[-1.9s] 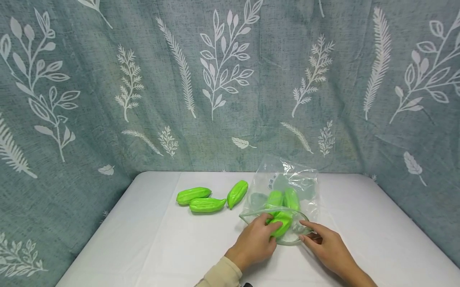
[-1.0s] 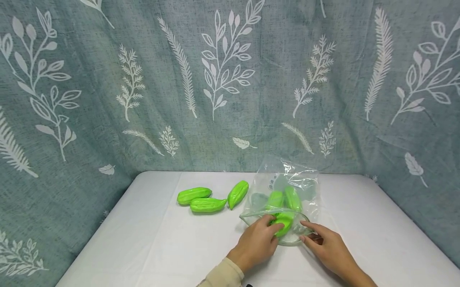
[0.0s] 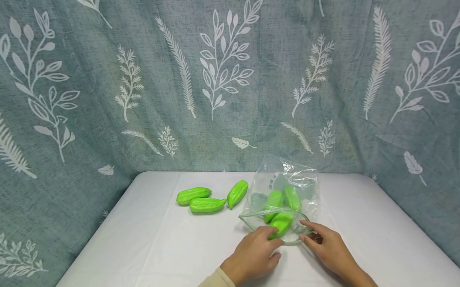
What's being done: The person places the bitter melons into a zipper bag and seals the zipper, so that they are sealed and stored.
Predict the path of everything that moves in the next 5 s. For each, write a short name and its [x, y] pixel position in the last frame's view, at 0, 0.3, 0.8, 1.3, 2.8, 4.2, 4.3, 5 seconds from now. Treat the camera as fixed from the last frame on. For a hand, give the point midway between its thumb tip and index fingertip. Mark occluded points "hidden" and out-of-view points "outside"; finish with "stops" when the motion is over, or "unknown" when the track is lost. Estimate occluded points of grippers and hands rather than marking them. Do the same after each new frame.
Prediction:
green bitter melon: [280, 225] [280, 225] [283, 221] [284, 218] [287, 215] [290, 211] stops
left hand: [284, 244] [285, 244] [288, 244] [290, 244] [293, 240] [296, 235] [296, 234] [283, 232]

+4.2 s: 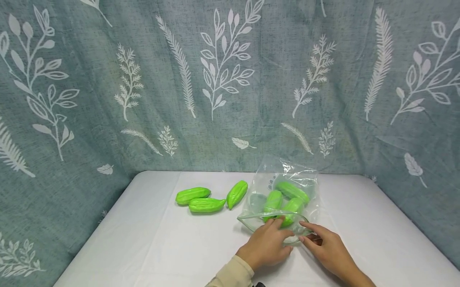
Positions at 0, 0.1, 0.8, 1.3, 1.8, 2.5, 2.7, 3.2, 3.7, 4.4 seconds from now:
left hand: [296, 236] [296, 235] [284, 233] [270, 227] [245, 213] [226, 204] [218, 202] [206, 198] stops

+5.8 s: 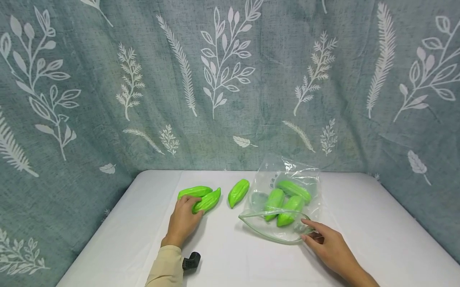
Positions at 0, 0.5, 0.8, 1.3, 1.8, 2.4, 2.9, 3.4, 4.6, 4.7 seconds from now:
green bitter melon: [208, 201] [208, 202] [207, 202] [207, 201] [206, 201] [209, 203] [214, 203] [217, 203] [230, 207] [231, 207]
left hand: [209, 203] [209, 203] [208, 203] [208, 202] [207, 201] [211, 204] [215, 204] [218, 205] [232, 209] [233, 208]

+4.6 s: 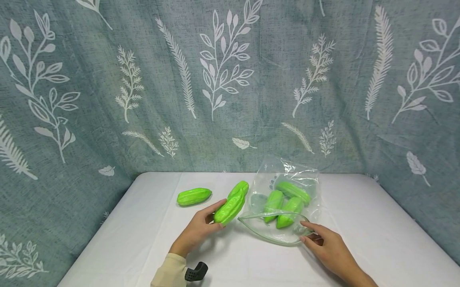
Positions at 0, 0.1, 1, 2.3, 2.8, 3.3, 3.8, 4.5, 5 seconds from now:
green bitter melon: [229, 209] [231, 209] [239, 212] [254, 234] [259, 238] [260, 237] [261, 235] [262, 234] [265, 234]
left hand: [231, 211] [232, 210] [240, 214] [252, 232] [258, 237] [261, 236] [263, 231] [266, 233] [270, 235]

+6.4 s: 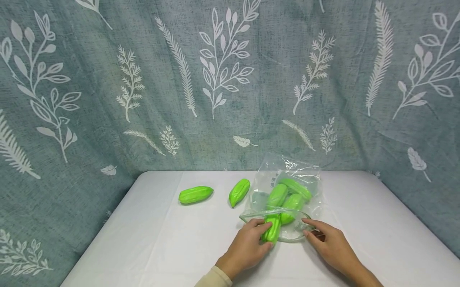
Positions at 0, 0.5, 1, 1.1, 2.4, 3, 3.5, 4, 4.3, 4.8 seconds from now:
green bitter melon: [272, 226] [272, 223] [271, 222] [271, 222] [271, 222] [270, 217] [269, 216] [268, 212] stops
left hand: [276, 229] [276, 227] [276, 226] [276, 225] [284, 244] [283, 240] [282, 238] [281, 236] [281, 235] [284, 239]

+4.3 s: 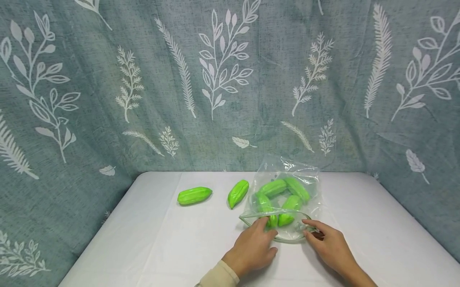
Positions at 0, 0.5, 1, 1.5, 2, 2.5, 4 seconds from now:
left hand: [280, 236] [282, 240] [286, 246] [286, 248] [287, 244] [292, 239] [296, 239]

